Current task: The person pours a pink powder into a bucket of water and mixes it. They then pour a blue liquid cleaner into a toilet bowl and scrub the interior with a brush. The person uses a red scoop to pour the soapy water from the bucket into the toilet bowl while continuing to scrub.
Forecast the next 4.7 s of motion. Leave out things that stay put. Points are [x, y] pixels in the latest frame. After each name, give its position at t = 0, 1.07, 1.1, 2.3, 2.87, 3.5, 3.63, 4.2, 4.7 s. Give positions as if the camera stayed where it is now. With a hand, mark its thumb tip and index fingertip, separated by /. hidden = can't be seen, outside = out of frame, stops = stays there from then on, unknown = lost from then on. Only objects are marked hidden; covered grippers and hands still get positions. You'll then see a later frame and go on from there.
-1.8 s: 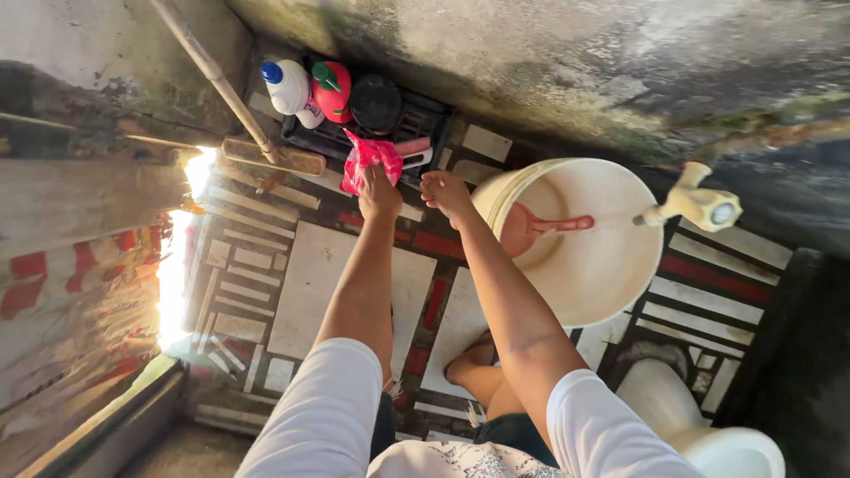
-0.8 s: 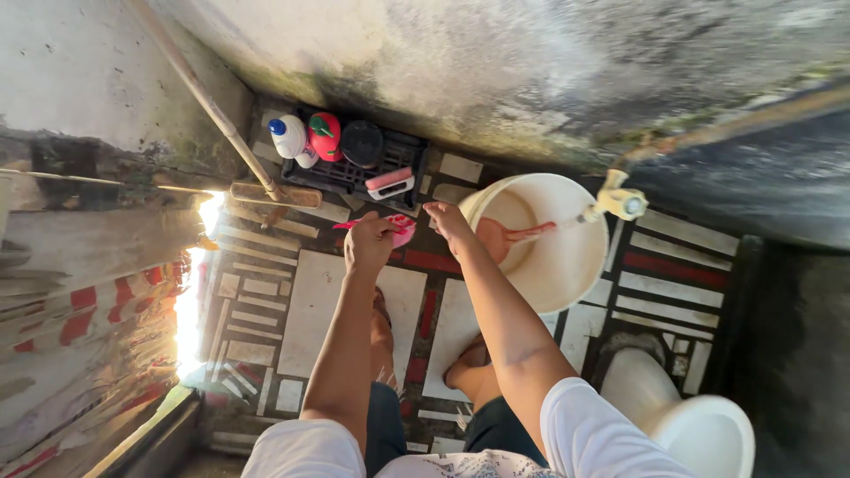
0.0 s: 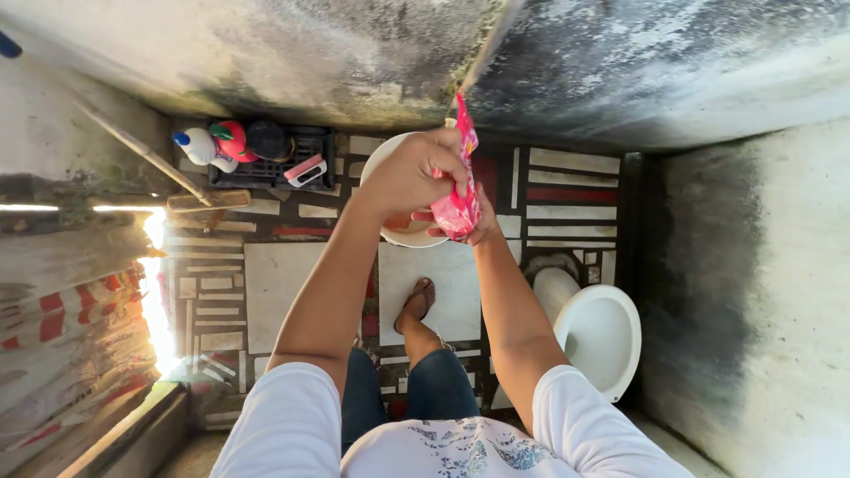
pink detergent powder bag: [458, 186] [485, 162] [487, 162] [513, 186] [509, 184] [514, 183] [514, 181] [508, 180] [509, 174]
left hand: [444, 191]/[460, 189] [496, 98]/[482, 91] [495, 97]/[482, 90] [448, 171]/[453, 157] [444, 169]/[445, 158] [451, 165]/[448, 155] [451, 163]/[446, 154] [446, 159]/[439, 148] [447, 152]/[442, 144]
right hand: [485, 180]/[436, 178] [510, 213]/[494, 188] [512, 211]/[496, 188] [533, 217]/[559, 205] [529, 215]/[558, 200] [533, 213]/[562, 198] [532, 214]/[561, 201] [527, 210]/[557, 198] [529, 208]/[554, 194]

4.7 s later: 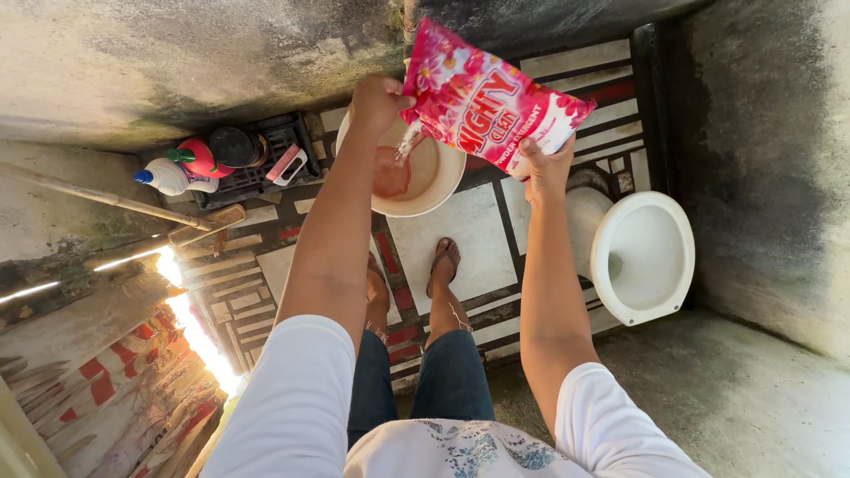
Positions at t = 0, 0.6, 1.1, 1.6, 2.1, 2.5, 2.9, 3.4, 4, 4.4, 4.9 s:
pink detergent powder bag: [489, 106] [458, 151] [440, 123] [483, 97] [485, 95] [484, 96] [482, 95] [481, 96] [478, 95] [483, 84] [416, 130]
left hand: [413, 102]/[406, 94] [451, 107]/[443, 104] [393, 108]/[385, 106] [403, 101]/[397, 100] [404, 103]/[399, 102] [403, 101]/[398, 99] [400, 101]/[395, 99] [398, 106]/[394, 105] [397, 111]/[393, 105] [432, 70]/[428, 69] [408, 133]/[400, 136]
right hand: [524, 141]/[552, 114] [482, 164]/[452, 171] [482, 152]/[465, 139] [522, 123]/[541, 92] [523, 121]/[546, 86] [523, 120]/[548, 82] [520, 118]/[546, 82] [518, 118]/[544, 80] [518, 117]/[541, 76] [525, 128]/[509, 108] [445, 160]/[424, 165]

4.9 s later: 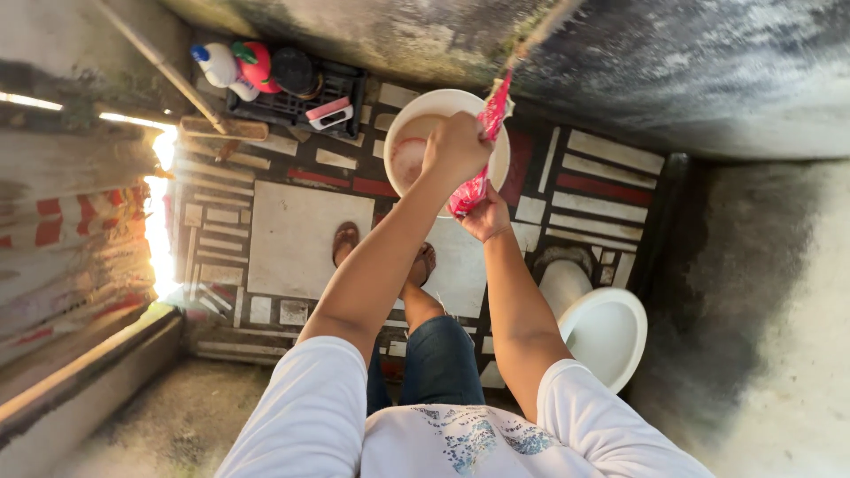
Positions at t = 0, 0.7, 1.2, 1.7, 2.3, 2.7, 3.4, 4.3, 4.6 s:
pink detergent powder bag: [486, 143] [253, 130] [212, 152] [252, 156] [259, 150] [237, 173] [221, 308] [215, 362] [214, 368]
left hand: [491, 143]/[481, 142] [265, 146]/[265, 150] [219, 170]/[222, 172] [231, 169]/[237, 171] [239, 141]/[242, 140] [232, 188]/[236, 184] [235, 314]/[233, 317] [225, 375]/[226, 376] [224, 386]/[227, 384]
right hand: [490, 181]/[468, 176] [328, 150]/[331, 144] [267, 155]/[269, 150] [261, 150]/[266, 143] [270, 151]/[275, 132] [254, 179]/[251, 166] [222, 310]/[209, 293] [229, 351]/[221, 341] [231, 351]/[224, 341]

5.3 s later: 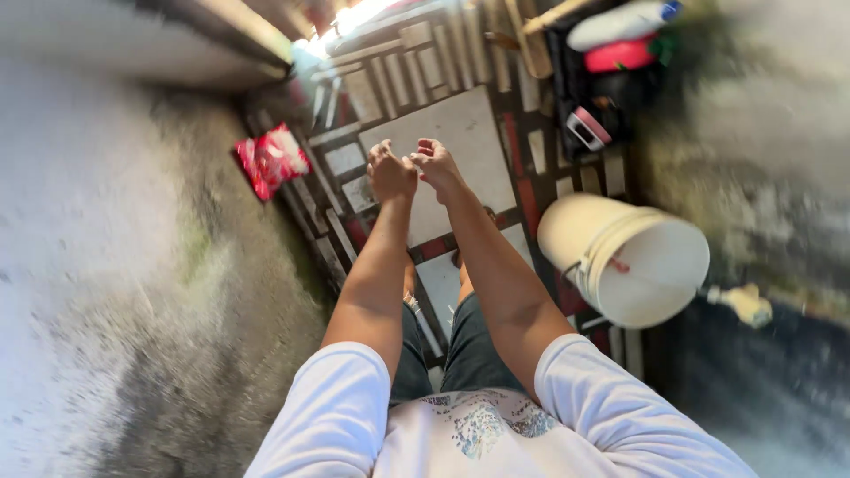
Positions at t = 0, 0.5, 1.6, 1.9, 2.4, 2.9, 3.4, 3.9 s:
red plastic scoop: [619, 267] [619, 267] [619, 267] [588, 233] [592, 241] [643, 258] [610, 257] [666, 256]
left hand: [405, 158]/[387, 142] [536, 188]/[529, 161] [626, 268]/[638, 261] [620, 263]/[628, 257] [610, 274]/[611, 266] [630, 279]/[635, 268] [611, 262]/[615, 252] [626, 275]/[629, 262]
right hand: [413, 155]/[420, 143] [552, 200]/[556, 193] [644, 268]/[643, 266] [615, 245]/[606, 250] [583, 265]/[580, 268] [600, 276]/[618, 280] [590, 262]/[580, 258] [635, 286]/[636, 288]

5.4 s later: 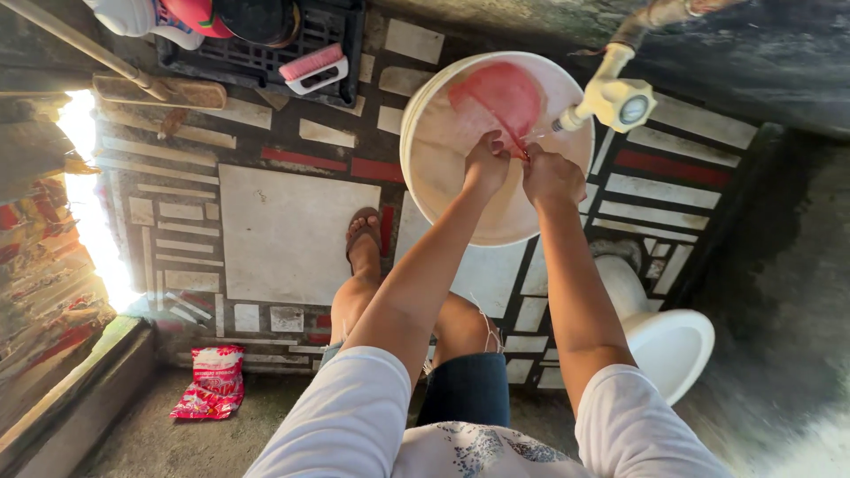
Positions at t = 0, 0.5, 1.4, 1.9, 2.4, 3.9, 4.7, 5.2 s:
red plastic scoop: [499, 101] [461, 116] [464, 147] stops
white toilet cleaner bottle: [124, 13] [124, 13] [124, 13] [124, 13] [112, 7] hidden outside outside
left hand: [503, 152]/[497, 133] [501, 129]/[506, 127] [447, 103]/[467, 100] [199, 68]/[171, 34] [153, 67]/[125, 38] unknown
right hand: [527, 167]/[531, 155] [516, 112]/[512, 118] [455, 95]/[448, 99] [165, 46]/[162, 40] [119, 13]/outside unknown

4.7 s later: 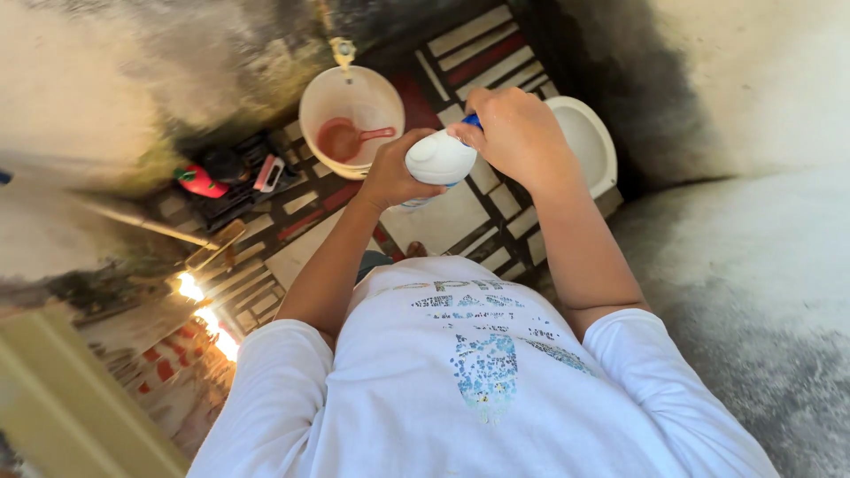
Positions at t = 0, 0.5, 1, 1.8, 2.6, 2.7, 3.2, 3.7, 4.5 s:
white toilet cleaner bottle: [437, 161] [509, 147] [534, 122] [596, 148] [537, 190] [533, 189] [518, 196] [532, 202] [563, 178]
blue bottle cap: [471, 123] [577, 109] hidden hidden hidden hidden hidden hidden hidden
left hand: [442, 192]/[437, 137] [503, 176]/[513, 127] [524, 142]/[549, 103] [613, 154]/[605, 120] [559, 171]/[548, 178] [554, 170]/[543, 180] [541, 174]/[530, 192] [557, 184]/[547, 203] [587, 156]/[574, 180]
right hand: [448, 133]/[475, 115] [545, 128]/[550, 112] [565, 107]/[577, 104] [597, 157]/[620, 145] [554, 171]/[552, 179] [553, 169]/[548, 178] [542, 171]/[538, 186] [558, 181]/[559, 197] [587, 158]/[589, 176]

